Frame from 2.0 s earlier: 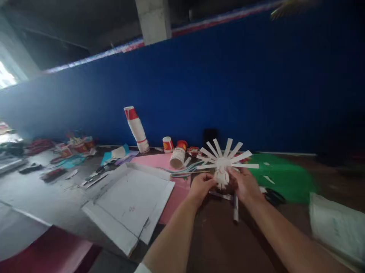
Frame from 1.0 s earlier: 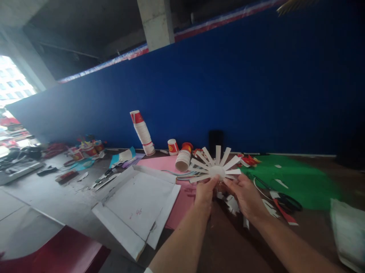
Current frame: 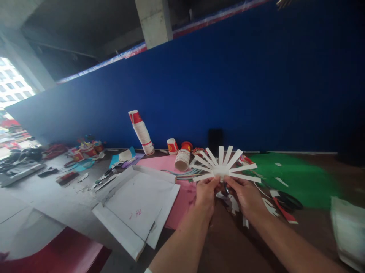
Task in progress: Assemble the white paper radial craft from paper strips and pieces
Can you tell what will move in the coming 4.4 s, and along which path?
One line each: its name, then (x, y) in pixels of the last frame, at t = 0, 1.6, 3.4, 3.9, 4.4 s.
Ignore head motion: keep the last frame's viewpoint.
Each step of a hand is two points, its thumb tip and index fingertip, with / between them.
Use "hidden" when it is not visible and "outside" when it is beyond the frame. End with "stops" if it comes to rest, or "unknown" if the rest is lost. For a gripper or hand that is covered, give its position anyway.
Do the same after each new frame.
left hand: (222, 175)/(219, 181) (224, 178)/(220, 175) (221, 176)/(217, 175) stops
right hand: (223, 176)/(224, 179) (223, 177)/(224, 177) (222, 178)/(222, 183) (220, 178)/(220, 180) (219, 178)/(220, 185)

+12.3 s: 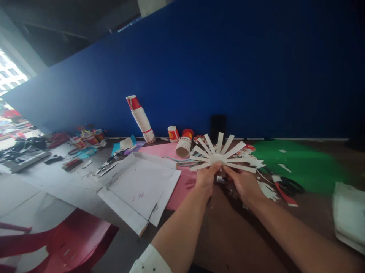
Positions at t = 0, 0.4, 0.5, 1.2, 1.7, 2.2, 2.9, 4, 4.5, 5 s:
white paper radial fan: (218, 158) (215, 157) (214, 157) (217, 157) (215, 156) (216, 156) (218, 157) (221, 160) (227, 164) hidden
left hand: (224, 162)/(219, 161) (222, 160)/(217, 162) (220, 160)/(216, 162) (222, 161)/(219, 161) (217, 159)/(215, 162) (218, 160)/(216, 162) (219, 161)/(218, 164) (223, 164)/(223, 165) (229, 172)/(227, 171) unknown
right hand: (222, 164)/(224, 170) (222, 165)/(223, 169) (223, 166)/(223, 167) (220, 167)/(220, 169) (229, 174)/(233, 177) (250, 178)/(254, 186) (262, 182)/(266, 184) (235, 183)/(239, 183) (232, 190)/(234, 181) (230, 185)/(238, 187)

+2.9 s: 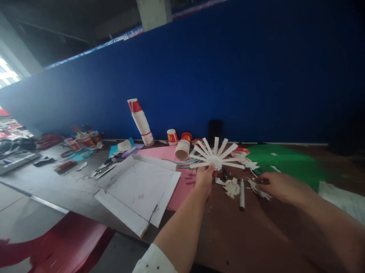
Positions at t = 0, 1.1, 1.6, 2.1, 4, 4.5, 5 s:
white paper radial fan: (216, 159) (219, 162) (225, 166) hidden (216, 156) (223, 158) (222, 158)
white paper figure cutout: (232, 187) (232, 187) (232, 187) (226, 192) (225, 184) (226, 182) (228, 183)
left hand: (217, 163)/(216, 165) (221, 165)/(220, 166) (226, 173)/(224, 172) unknown
right hand: (257, 183)/(260, 185) (232, 184)/(236, 184) (229, 190)/(231, 182) (228, 186)/(235, 187) (227, 174)/(226, 175) (227, 173)/(230, 172) (227, 173)/(230, 171)

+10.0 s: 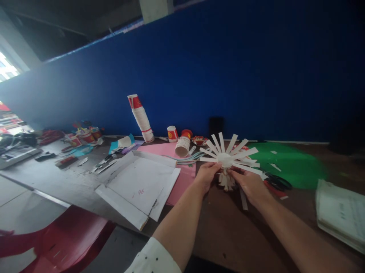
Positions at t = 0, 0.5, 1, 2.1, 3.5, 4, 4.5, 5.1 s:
white paper radial fan: (226, 158) (226, 157) (225, 157) (208, 151) (205, 150) (206, 154) (221, 175) (225, 184)
white paper figure cutout: (226, 179) (226, 179) (226, 179) (220, 187) (220, 187) (220, 187) (220, 187) hidden
black pen: hidden hidden hidden (225, 169) hidden (243, 165) (276, 170) (261, 171)
left hand: (224, 161)/(222, 167) (226, 163)/(223, 166) (227, 165)/(224, 167) (213, 156)/(207, 161) (209, 154)/(204, 159) (212, 157)/(205, 162) (225, 177)/(222, 180) (230, 188)/(228, 197)
right hand: (227, 169)/(226, 168) (226, 169)/(225, 167) (227, 169)/(225, 168) (236, 187)/(242, 186) unknown

